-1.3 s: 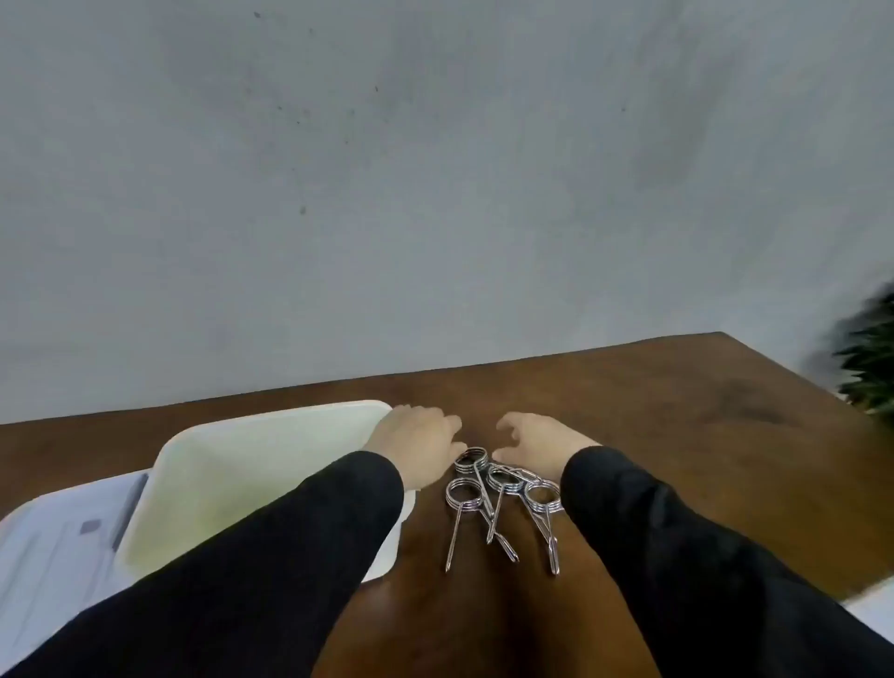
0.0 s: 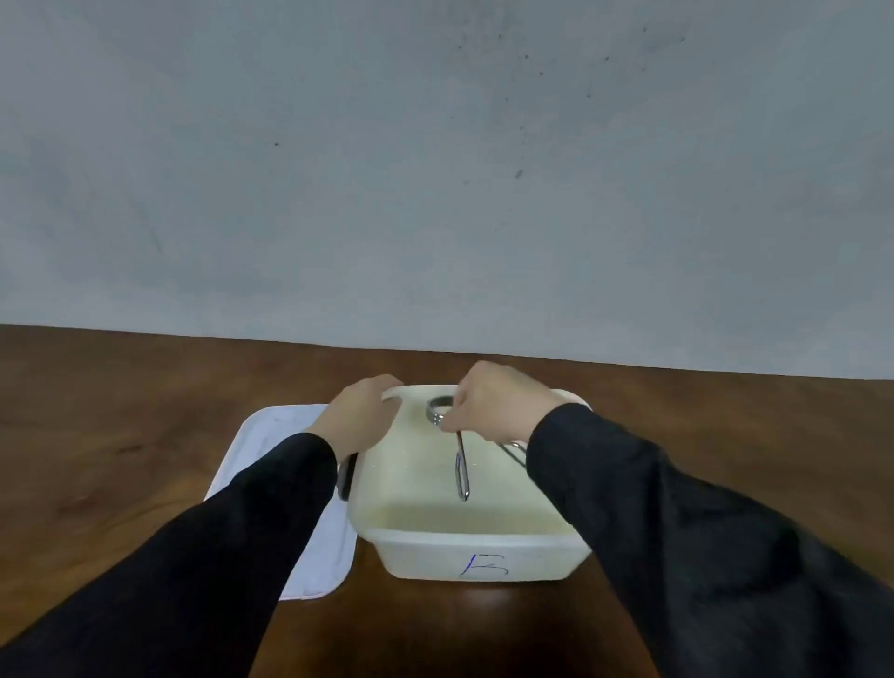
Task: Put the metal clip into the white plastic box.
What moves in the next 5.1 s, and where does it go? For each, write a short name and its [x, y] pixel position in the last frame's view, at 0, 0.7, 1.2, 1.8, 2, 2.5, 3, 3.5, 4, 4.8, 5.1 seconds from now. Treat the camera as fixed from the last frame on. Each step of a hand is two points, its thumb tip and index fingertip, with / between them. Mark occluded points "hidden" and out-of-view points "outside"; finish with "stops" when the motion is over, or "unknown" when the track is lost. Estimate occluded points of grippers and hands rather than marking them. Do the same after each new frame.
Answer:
metal spring clip: [458, 433] [417, 490] stops
metal spring clip: [764, 573] [764, 573] [764, 573] [763, 556] [767, 550] [500, 409] [410, 483] [421, 480] stops
metal spring clip: [705, 529] [705, 529] [705, 529] [705, 529] [705, 529] [705, 529] [705, 529] [700, 528] [695, 527] [517, 467] [514, 491]
right hand: [449, 422]/[479, 430] [398, 418]/[413, 430] [746, 539]/[757, 529] [754, 550]/[770, 546] [754, 543]/[766, 538] [486, 405]/[496, 411] [397, 486]/[410, 468] [538, 352]/[548, 378] [679, 526]/[711, 522] [504, 450]/[530, 459] [500, 484]/[518, 476]

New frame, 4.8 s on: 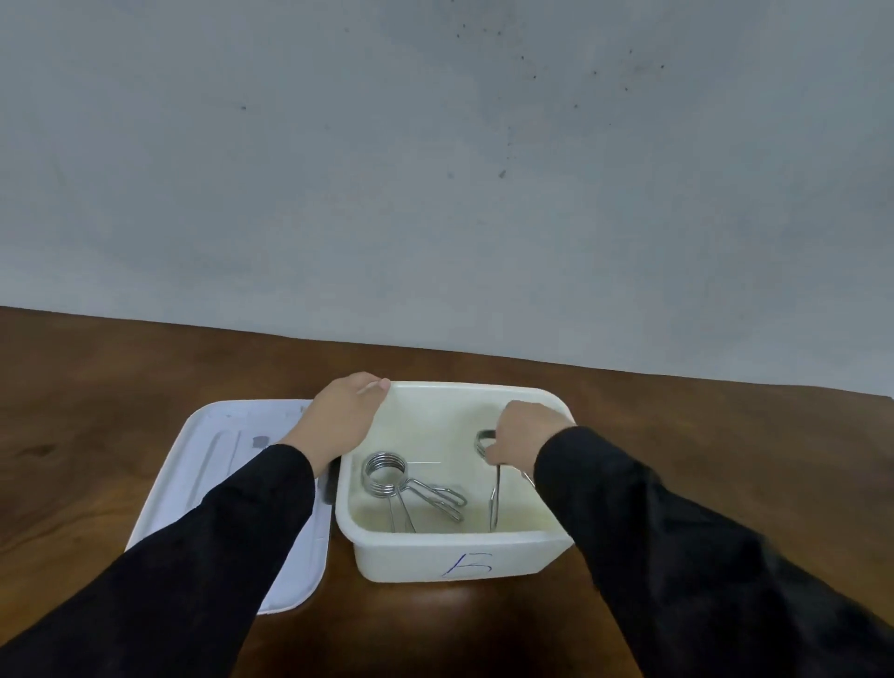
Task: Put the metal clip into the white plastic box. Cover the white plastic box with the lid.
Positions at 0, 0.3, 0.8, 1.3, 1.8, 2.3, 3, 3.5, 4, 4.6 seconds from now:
metal spring clip: [499, 464] [489, 487] [491, 491] [491, 491] [491, 491] [491, 491] [491, 491] [491, 491] [491, 491] hidden
metal spring clip: [623, 529] [623, 529] [623, 529] [619, 521] [575, 390] [494, 478] [496, 484] [496, 484] [496, 484] hidden
white plastic lid: [233, 492] [233, 492] [233, 492] [233, 492] [233, 492] [233, 492] [233, 492] [233, 492] [323, 289] [461, 444]
left hand: [383, 377]/[388, 387] [382, 377]/[386, 388] [382, 376]/[385, 388] [383, 379]/[385, 386] [383, 379]/[386, 388] [380, 378]/[387, 390] [312, 409]/[313, 414] [297, 615]/[293, 624] [61, 268]/[123, 301] [392, 415]/[397, 396]
right hand: [489, 447]/[513, 456] [478, 481]/[496, 473] [614, 472]/[630, 475] [604, 521]/[621, 520] [555, 378]/[579, 394] [474, 479]/[499, 465] [463, 457]/[488, 485] [441, 506]/[475, 537] [581, 406]/[584, 364] [594, 443]/[582, 425]

